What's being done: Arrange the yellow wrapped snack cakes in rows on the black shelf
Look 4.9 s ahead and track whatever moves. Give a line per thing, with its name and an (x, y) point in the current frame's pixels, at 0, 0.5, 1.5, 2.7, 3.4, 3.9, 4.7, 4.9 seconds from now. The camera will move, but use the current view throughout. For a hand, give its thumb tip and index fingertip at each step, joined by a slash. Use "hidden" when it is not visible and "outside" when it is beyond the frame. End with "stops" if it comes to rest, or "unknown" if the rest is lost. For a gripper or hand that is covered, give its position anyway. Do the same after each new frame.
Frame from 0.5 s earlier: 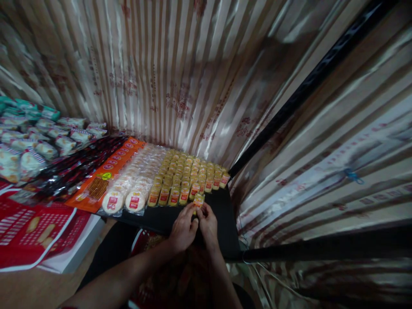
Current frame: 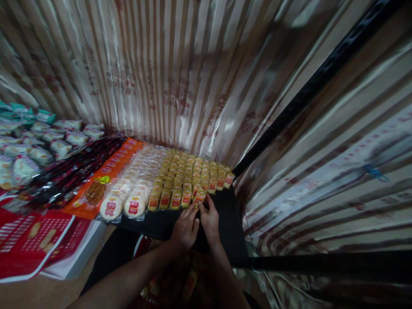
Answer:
yellow wrapped snack cake: hidden hidden hidden hidden hidden hidden (176, 271) (185, 265)
left hand: (196, 220)/(199, 209) (195, 221)/(197, 206) (192, 239)/(201, 229) (176, 249)/(180, 247) (174, 255)/(180, 252) (175, 252)/(178, 248) (168, 289)/(170, 285) (175, 278)/(179, 279)

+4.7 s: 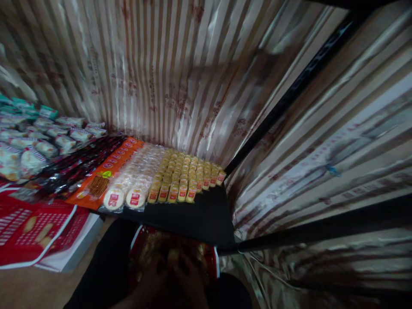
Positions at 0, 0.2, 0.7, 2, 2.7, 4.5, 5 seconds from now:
yellow wrapped snack cake: (173, 256) (182, 247) (205, 208) (199, 189) stops
left hand: (166, 271)/(168, 268) (173, 259)/(177, 259) (195, 224)/(203, 212) (193, 213)/(198, 205) (194, 214)/(198, 205) (159, 245)/(162, 242) (162, 248)/(164, 244)
right hand: (175, 263)/(176, 253) (184, 257)/(184, 243) (206, 210)/(209, 202) (201, 193)/(203, 191) (201, 195)/(199, 194) unknown

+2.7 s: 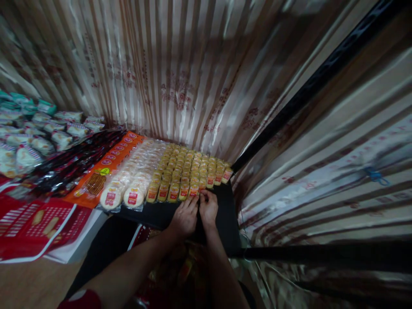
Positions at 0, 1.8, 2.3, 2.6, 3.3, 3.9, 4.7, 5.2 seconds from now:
yellow wrapped snack cake: hidden hidden (163, 249) (166, 250) (181, 249) (210, 216) (213, 186) (211, 186)
left hand: (196, 215)/(200, 205) (160, 243)/(163, 240) (161, 250)/(164, 245) (158, 262)/(165, 249) (167, 261)/(172, 241) (196, 231)/(202, 219) (207, 214)/(208, 201) (208, 213)/(208, 202)

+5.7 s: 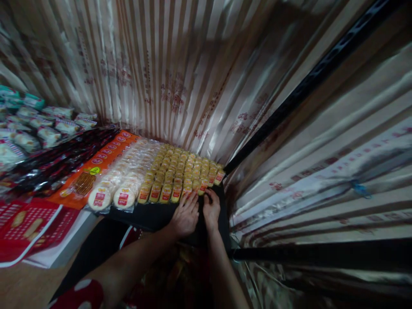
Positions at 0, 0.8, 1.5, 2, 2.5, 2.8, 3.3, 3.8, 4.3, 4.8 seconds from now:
yellow wrapped snack cake: hidden hidden hidden hidden (165, 262) (172, 248) (197, 229) (186, 206) (175, 199) (175, 198)
right hand: (208, 196)/(206, 192) (163, 259)/(159, 249) (182, 271)/(176, 260) (167, 273)/(163, 260) (165, 274)/(164, 252) (177, 253)/(183, 242) (195, 234)/(198, 227) (186, 209)/(192, 202) (177, 203)/(179, 194) (180, 210)/(178, 200)

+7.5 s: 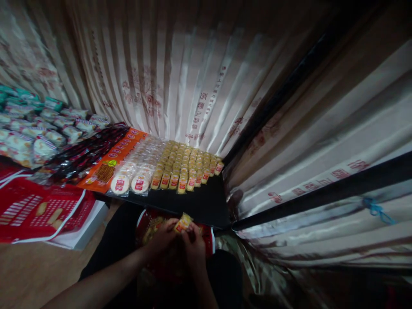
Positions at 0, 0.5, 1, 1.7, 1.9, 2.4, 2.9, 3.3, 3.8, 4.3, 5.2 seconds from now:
yellow wrapped snack cake: (183, 224) (203, 195) (201, 185) stops
left hand: (179, 233)/(184, 223) (190, 209)/(199, 201) (192, 202)/(199, 192) (195, 201)/(199, 191) (196, 201)/(199, 190) (194, 201)/(196, 191) (182, 202)/(186, 192) (181, 201)/(186, 194) (162, 195)/(163, 184) (162, 196)/(165, 186) (134, 195)/(137, 184)
right hand: (185, 231)/(187, 223) (205, 197)/(207, 193) (202, 187)/(203, 183) (200, 185)/(201, 183) (199, 185)/(201, 183) (201, 188)/(201, 185) (200, 191)/(198, 186) (201, 192)/(200, 186) (163, 173)/(162, 166) (160, 174)/(160, 165) (149, 182)/(145, 176)

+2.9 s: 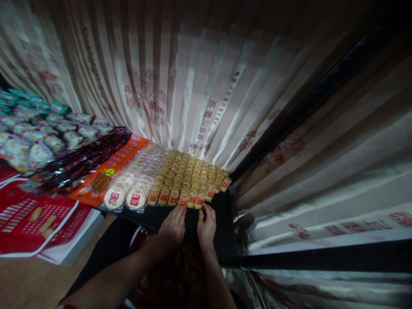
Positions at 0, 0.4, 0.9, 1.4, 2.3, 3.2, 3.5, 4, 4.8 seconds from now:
left hand: (182, 224)/(187, 211) (180, 223)/(186, 215) (158, 215)/(161, 201) (159, 215)/(163, 202) (127, 212)/(131, 199) (163, 213)/(165, 197) (167, 213)/(165, 196) stops
right hand: (203, 211)/(201, 204) (204, 213)/(203, 206) (161, 189)/(160, 180) (158, 189)/(159, 179) (144, 198)/(141, 191) (161, 167)/(169, 161) (164, 162)/(171, 156) (166, 158)/(173, 153) (172, 153)/(178, 149)

